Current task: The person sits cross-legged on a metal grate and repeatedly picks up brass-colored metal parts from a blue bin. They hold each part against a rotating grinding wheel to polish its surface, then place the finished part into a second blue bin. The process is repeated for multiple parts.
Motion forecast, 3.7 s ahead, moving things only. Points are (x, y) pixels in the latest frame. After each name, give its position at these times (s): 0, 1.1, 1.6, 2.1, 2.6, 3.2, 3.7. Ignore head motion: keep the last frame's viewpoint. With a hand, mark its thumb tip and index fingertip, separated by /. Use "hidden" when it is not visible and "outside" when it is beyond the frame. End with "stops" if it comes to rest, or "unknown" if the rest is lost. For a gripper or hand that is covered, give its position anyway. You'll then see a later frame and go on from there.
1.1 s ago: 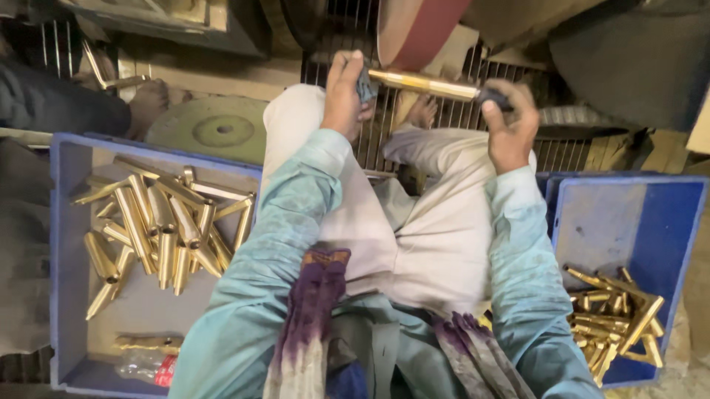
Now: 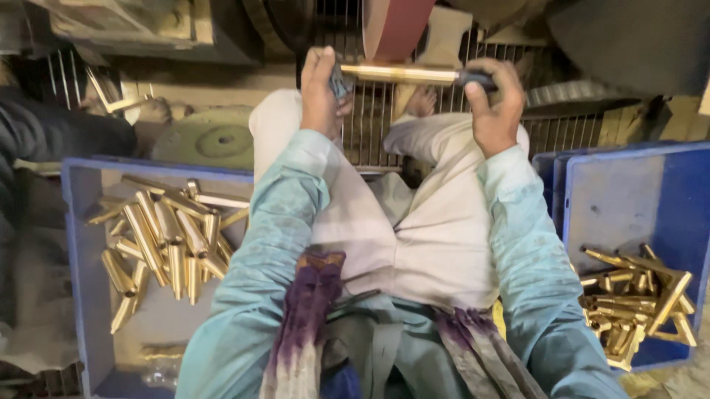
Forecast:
L-shaped brass handle: (402, 74) (395, 79) (388, 90) (367, 136) (205, 181) hidden hidden
gray cloth-wrapped holding tool: (338, 81) (334, 85) (324, 94) (298, 100) (105, 219) (170, 314) (225, 234)
black metal-tipped holding tool: (476, 80) (469, 84) (444, 89) (436, 181) (440, 191) (427, 186) (450, 202)
left hand: (328, 48)/(332, 64) (322, 53)/(327, 66) (314, 68)/(317, 80) (317, 83)/(310, 84) (115, 198)/(111, 203) (177, 295)/(170, 302) (246, 222)/(231, 217)
right hand: (470, 83)/(473, 70) (465, 90)/(469, 74) (451, 79)/(444, 88) (425, 185)/(431, 162) (439, 192)/(428, 186) (431, 189)/(423, 188) (432, 209)/(435, 191)

